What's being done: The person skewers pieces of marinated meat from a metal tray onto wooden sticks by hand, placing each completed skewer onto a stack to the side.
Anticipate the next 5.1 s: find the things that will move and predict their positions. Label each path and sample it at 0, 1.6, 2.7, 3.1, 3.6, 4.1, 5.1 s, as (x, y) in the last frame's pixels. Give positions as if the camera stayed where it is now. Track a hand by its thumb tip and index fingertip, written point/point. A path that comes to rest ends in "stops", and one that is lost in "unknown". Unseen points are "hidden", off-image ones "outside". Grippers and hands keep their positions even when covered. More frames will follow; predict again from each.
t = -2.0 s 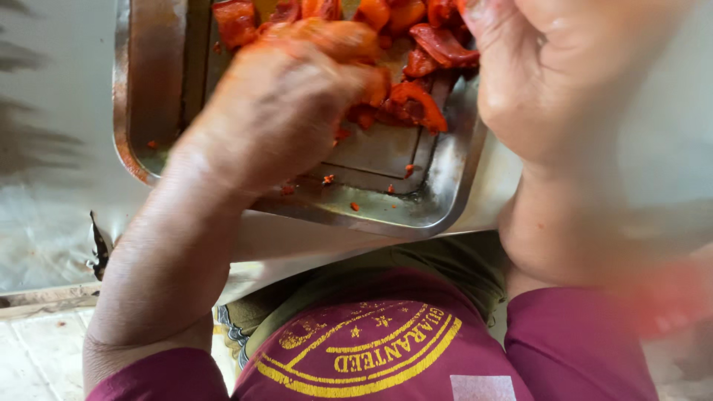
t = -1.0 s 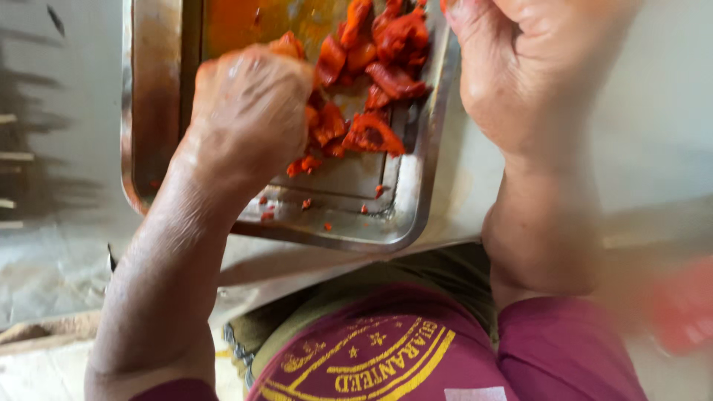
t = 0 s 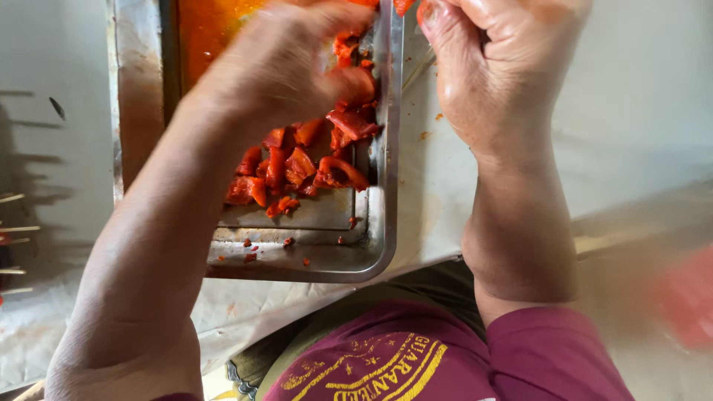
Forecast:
wooden skewer with meat: (405, 7) hidden hidden hidden hidden hidden (255, 82)
right hand: (448, 4)/(434, 29) (431, 43)/(435, 61) (400, 63)/(402, 70) (394, 71)/(397, 75) (386, 73)/(386, 73) (354, 87)/(352, 85) (328, 120)/(328, 123)

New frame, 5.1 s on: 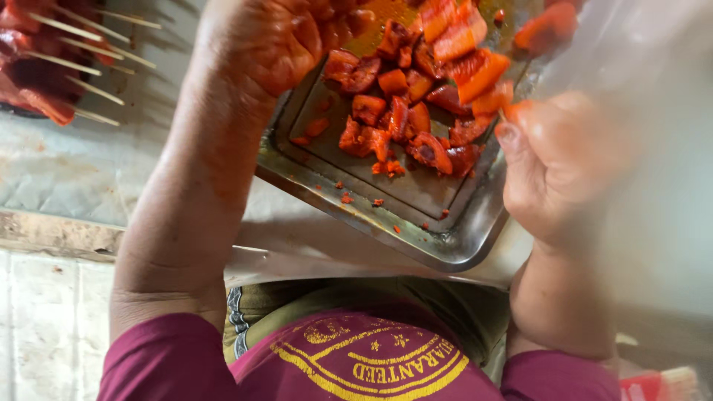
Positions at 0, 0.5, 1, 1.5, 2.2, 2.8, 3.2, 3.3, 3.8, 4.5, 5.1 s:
wooden skewer with meat: (468, 56) (451, 54) (448, 64) (447, 70) (410, 66) (400, 51) (392, 29) outside outside outside hidden
dark red meat chunk: hidden hidden hidden (340, 5) (344, 4) (340, 0) outside outside hidden hidden hidden
right hand: (512, 127)/(512, 129) (504, 132)/(513, 137) (503, 136)/(514, 142) (501, 141)/(509, 147) (467, 138)/(469, 136) (466, 128)/(466, 121) (466, 105)/(468, 95) (473, 62)/(472, 60) outside outside outside

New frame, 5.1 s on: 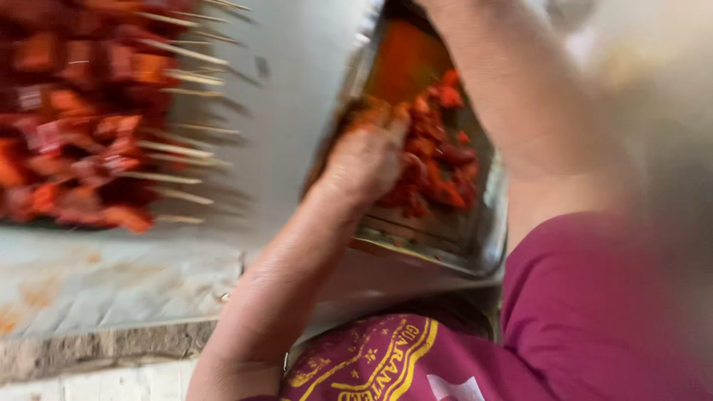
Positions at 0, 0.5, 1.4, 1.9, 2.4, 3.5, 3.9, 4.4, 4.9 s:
thin wooden skewer: hidden hidden hidden hidden (537, 160) (597, 188) (626, 140) (618, 138) (581, 140)
orange fatty meat chunk: (532, 99) (532, 99) (532, 99) (532, 99) (532, 99) (532, 99) (532, 99) (506, 100) (501, 99)
left hand: (410, 156)/(401, 108) (407, 154)/(416, 120) (403, 135)/(412, 123) (397, 128)/(407, 115) (398, 127)/(408, 118) (408, 108)/(418, 105) (526, 95)/(541, 80) (481, 114)/(491, 108) (484, 134)/(492, 128)
right hand: (410, 43)/(404, 43) (552, 176)/(557, 177) (524, 121)/(535, 127) (560, 144)/(553, 149) (555, 165)/(549, 169) (610, 225)/(610, 208) (632, 133)/(625, 140) (628, 128)/(625, 138) (683, 133)/(655, 147)

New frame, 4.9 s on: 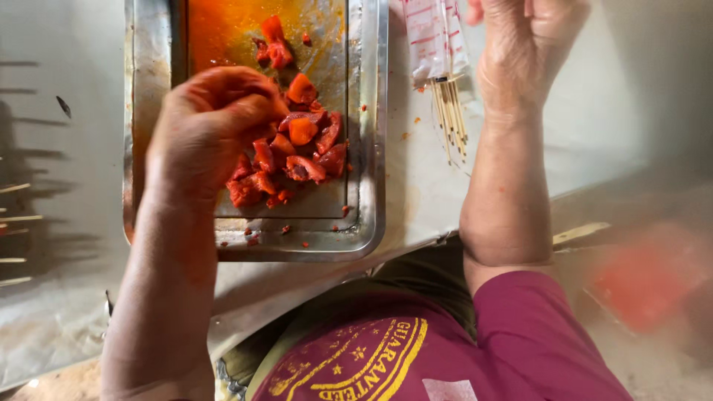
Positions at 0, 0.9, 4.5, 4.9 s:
thin wooden skewer: (370, 42) (248, 109) hidden (247, 68)
orange fatty meat chunk: (293, 34) (36, 130) (283, 77) (219, 130)
left hand: (263, 94)/(265, 83) (134, 66)/(147, 65) unknown
right hand: outside (306, 146)/(291, 144) (363, 51)/(356, 64) (324, 100)/(322, 110)

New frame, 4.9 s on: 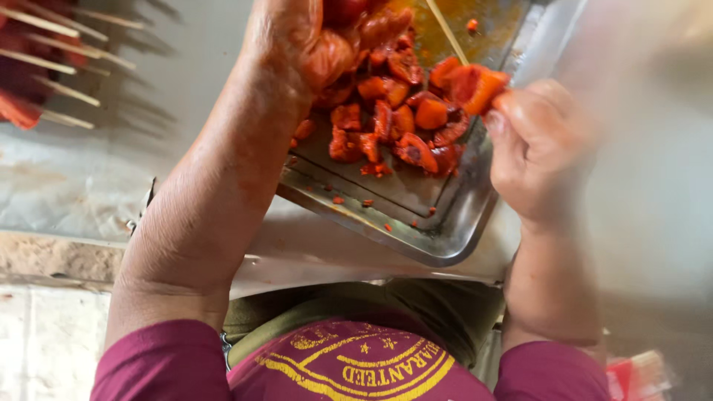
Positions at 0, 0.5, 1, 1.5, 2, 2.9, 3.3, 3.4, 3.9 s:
thin wooden skewer: (452, 42) (420, 50) (419, 57) (401, 66) (402, 66) (486, 53) (480, 54) (479, 56) (436, 64)
orange fatty meat chunk: (479, 89) (465, 110) (463, 124) (429, 123) (416, 110) (504, 78) (501, 77) (499, 82) (464, 110)
red marinated meat piece: (345, 11) (351, 0) outside (376, 1) (381, 11) (479, 45) (472, 47) (473, 47) (440, 72)
curved red meat strip: hidden hidden hidden hidden hidden hidden hidden (391, 42) (359, 10)
left hand: outside outside outside outside outside (371, 61)/(390, 47) (369, 66)/(378, 53) (365, 65)/(374, 52) (350, 29)/(354, 18)
right hand: (501, 109)/(496, 117) (485, 128)/(484, 132) (482, 147)/(482, 151) (450, 149)/(450, 151) (441, 131)/(437, 127) (516, 98)/(515, 105) (513, 100)/(515, 110) (513, 104)/(512, 112) (482, 126)/(483, 134)

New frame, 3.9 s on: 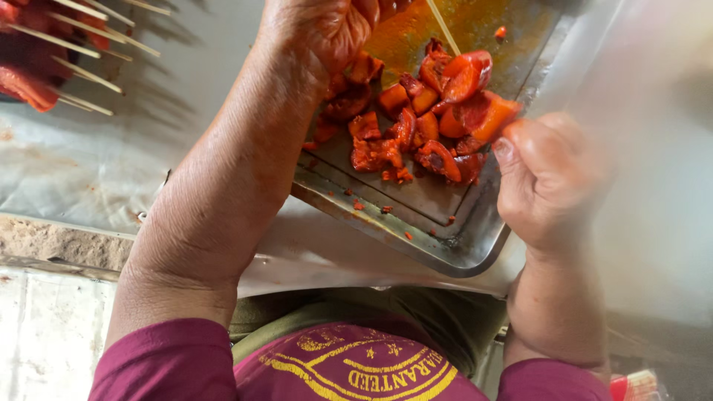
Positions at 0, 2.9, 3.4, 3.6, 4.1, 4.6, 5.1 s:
thin wooden skewer: (463, 67) (499, 66) (527, 65) (522, 66) (484, 69) (461, 72) (472, 71)
orange fatty meat chunk: (488, 116) (514, 98) (543, 86) (539, 85) (509, 112) (489, 118) (496, 112)
red marinated meat piece: (467, 76) (493, 60) (515, 59) (510, 62) (487, 71) (466, 80) (474, 73)
curved red meat strip: (384, 7) (480, 33) (474, 35) (471, 37) (465, 39) (443, 40) (455, 35)
dark red meat piece: hidden hidden hidden (435, 64) (378, 23) (367, 13) (375, 18)
left hand: (373, 26)/(379, 15) (429, 11)/(423, 27) (421, 78)/(434, 55) (421, 76)/(447, 51) (382, 23)/(389, 8) (391, 25)/(396, 15) (396, 33)/(398, 25)
right hand: (504, 132)/(505, 141) (525, 124)/(531, 126) (558, 117)/(553, 115) (556, 122)/(548, 117) (522, 133)/(519, 140) (502, 134)/(505, 145) (507, 131)/(510, 144)

